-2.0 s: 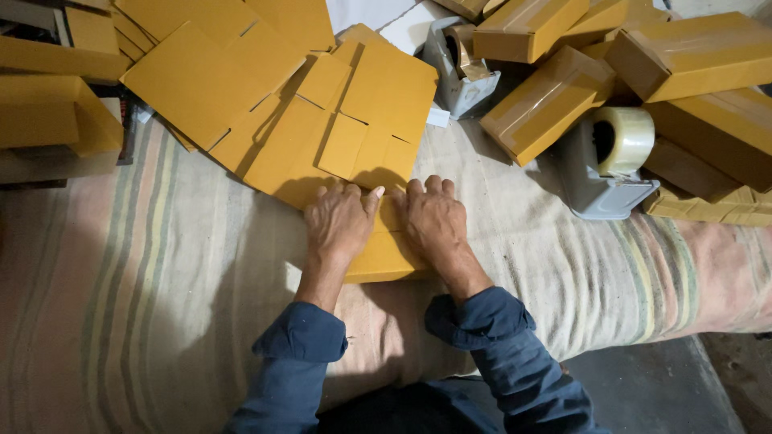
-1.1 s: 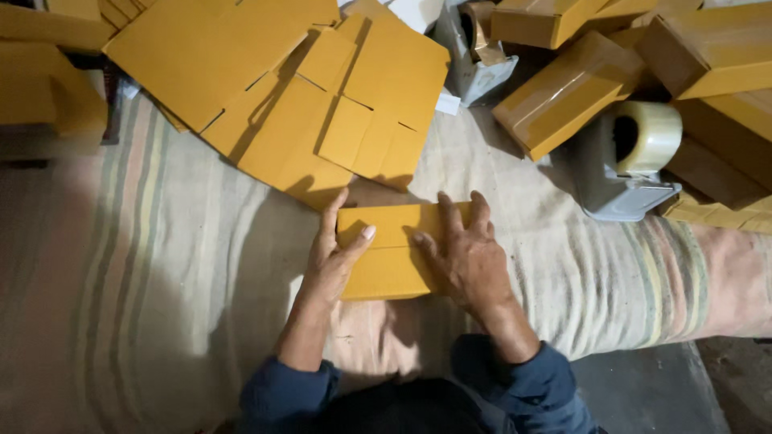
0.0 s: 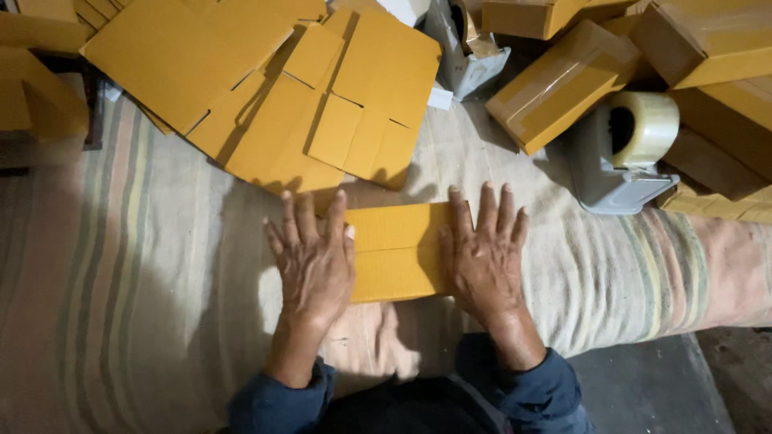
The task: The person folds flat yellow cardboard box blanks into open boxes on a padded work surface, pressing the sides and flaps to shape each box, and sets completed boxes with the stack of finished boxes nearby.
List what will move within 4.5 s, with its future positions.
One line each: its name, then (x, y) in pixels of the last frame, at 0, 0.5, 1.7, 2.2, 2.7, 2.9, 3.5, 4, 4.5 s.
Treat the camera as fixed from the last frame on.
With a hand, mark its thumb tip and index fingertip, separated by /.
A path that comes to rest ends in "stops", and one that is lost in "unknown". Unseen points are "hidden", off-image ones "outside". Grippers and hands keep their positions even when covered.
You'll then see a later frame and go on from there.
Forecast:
small yellow cardboard box: (397, 252) (400, 256) (409, 254) (406, 266) (407, 259) (401, 261) (399, 257) (393, 259) (396, 263)
left hand: (356, 232)/(341, 194) (407, 292)/(393, 222) (402, 258)/(379, 232) (400, 227)/(393, 211) (402, 218)/(358, 209) (399, 224)/(362, 202) (388, 303)/(331, 251) (389, 312)/(354, 261) (440, 292)/(405, 237)
right hand: (439, 231)/(452, 187) (412, 264)/(429, 207) (434, 281)/(438, 237) (408, 214)/(417, 212) (418, 281)/(455, 209) (425, 322)/(441, 217) (425, 315)/(443, 214) (419, 313)/(443, 224) (426, 312)/(453, 234)

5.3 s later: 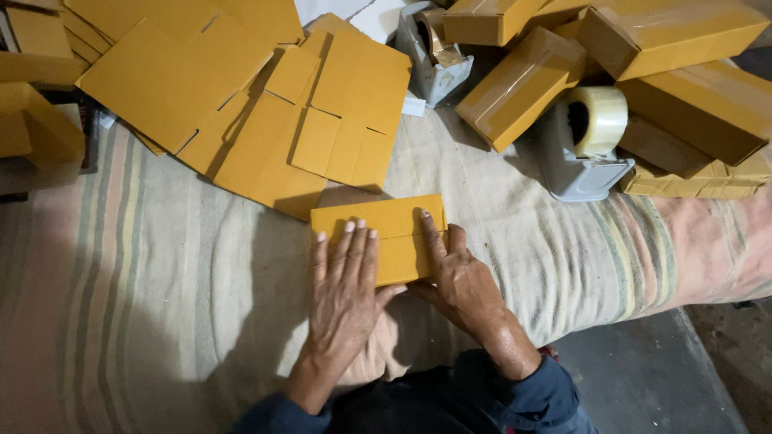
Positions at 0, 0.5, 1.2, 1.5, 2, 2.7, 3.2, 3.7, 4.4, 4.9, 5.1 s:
small yellow cardboard box: (382, 242) (378, 241) (363, 246) (366, 243) (365, 247) (371, 248) (375, 251) (364, 213) (363, 297) (366, 245) (369, 246)
left hand: (404, 287)/(367, 229) (381, 270)/(339, 224) (356, 225)/(338, 195) (354, 212)/(341, 208) (355, 215)/(337, 212) (364, 217)/(340, 204) (334, 237)/(321, 230) (351, 257)/(268, 191) (301, 307)/(296, 251) (314, 255)/(293, 206) (313, 250)/(304, 212)
right hand: (411, 290)/(431, 209) (403, 265)/(429, 207) (360, 224)/(375, 192) (384, 212)/(388, 192) (379, 216)/(395, 195) (384, 220)/(402, 187) (406, 227)/(431, 208) (423, 232)/(434, 161) (430, 323)/(438, 255) (441, 245)/(432, 192) (432, 241)/(422, 202)

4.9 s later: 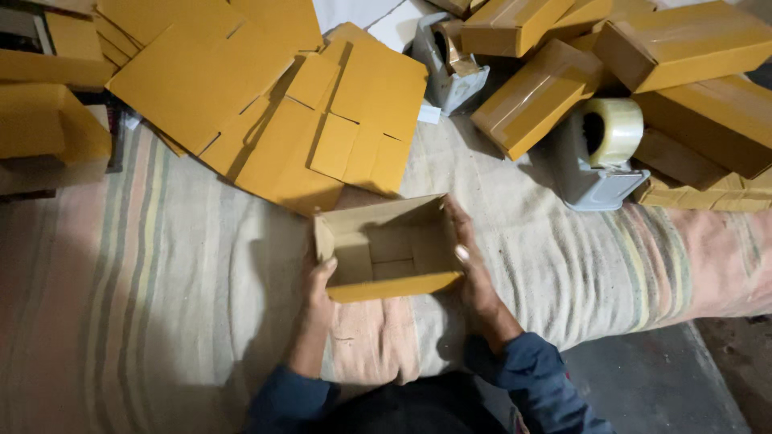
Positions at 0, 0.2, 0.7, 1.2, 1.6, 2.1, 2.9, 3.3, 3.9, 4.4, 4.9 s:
small yellow cardboard box: (388, 248) (390, 249) (394, 244) (395, 244) (392, 250) (394, 251) (390, 254) (402, 255) (404, 256) (393, 253) (391, 256)
left hand: (336, 256)/(316, 207) (334, 251)/(326, 213) (327, 256)/(318, 222) (318, 285)/(355, 229) (311, 275)/(351, 224) (352, 239)/(347, 223) (336, 255)/(342, 217) (303, 257)/(326, 215) (408, 237)/(387, 211) (354, 232)/(341, 214) (390, 225)/(374, 220)
right hand: (465, 250)/(455, 198) (455, 246)/(444, 208) (424, 258)/(429, 197) (417, 278)/(432, 197) (414, 270)/(425, 212) (451, 217)/(467, 199) (387, 267)/(424, 215) (330, 265)/(346, 217) (416, 239)/(435, 208) (360, 233)/(374, 207) (391, 224)/(405, 214)

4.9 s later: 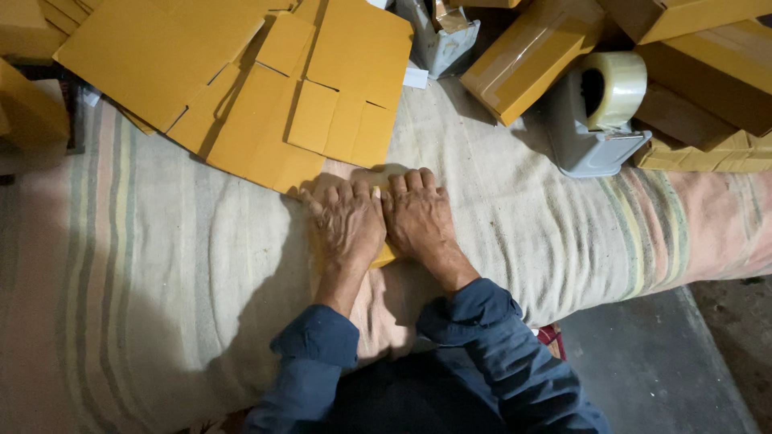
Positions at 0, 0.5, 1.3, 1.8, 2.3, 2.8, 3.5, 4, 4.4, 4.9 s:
small yellow cardboard box: (381, 230) (375, 233) (367, 232) (369, 232) (368, 233) (370, 232) (366, 233) stops
left hand: (379, 196)/(362, 192) (350, 196)/(335, 196) (331, 206)/(301, 176) (340, 200)/(310, 171) (347, 204)/(319, 173) (352, 199)/(330, 170) (331, 204)/(322, 199) (333, 204)/(322, 190) (332, 210)/(316, 193) (355, 243)/(331, 213)
right hand: (380, 195)/(395, 184) (391, 203)/(402, 189) (391, 204)/(407, 169) (384, 199)/(403, 163) (368, 204)/(384, 165) (364, 204)/(379, 168) (386, 195)/(394, 186) (385, 209)/(392, 179) (389, 202)/(410, 183) (369, 237)/(384, 199)

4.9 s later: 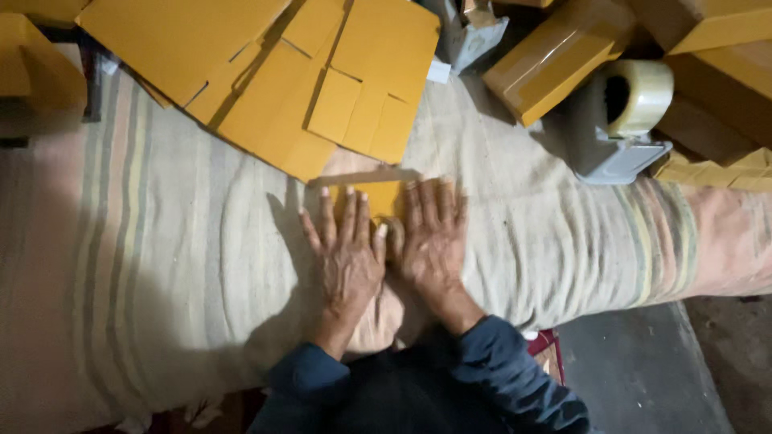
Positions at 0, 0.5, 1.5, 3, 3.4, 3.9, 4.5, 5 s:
left hand: (380, 230)/(358, 199) (386, 264)/(367, 208) (388, 221)/(361, 187) (386, 204)/(350, 170) (380, 200)/(349, 171) (368, 200)/(349, 176) (377, 201)/(349, 177) (367, 196)/(350, 171)
right hand: (395, 225)/(412, 188) (390, 254)/(396, 198) (404, 222)/(423, 185) (407, 200)/(433, 167) (409, 201)/(430, 169) (426, 196)/(432, 167) (405, 198)/(432, 168) (416, 192)/(431, 167)

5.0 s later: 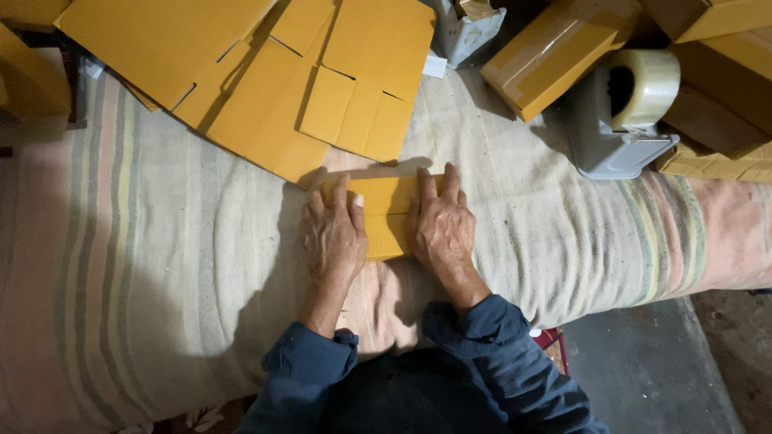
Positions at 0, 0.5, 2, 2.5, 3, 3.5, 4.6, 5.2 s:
right hand: (411, 196)/(427, 167) (398, 201)/(427, 169) (416, 196)/(426, 169) (401, 200)/(427, 174) (410, 198)/(424, 170) (409, 197)/(426, 173) (400, 200)/(424, 171) (396, 200)/(425, 171)

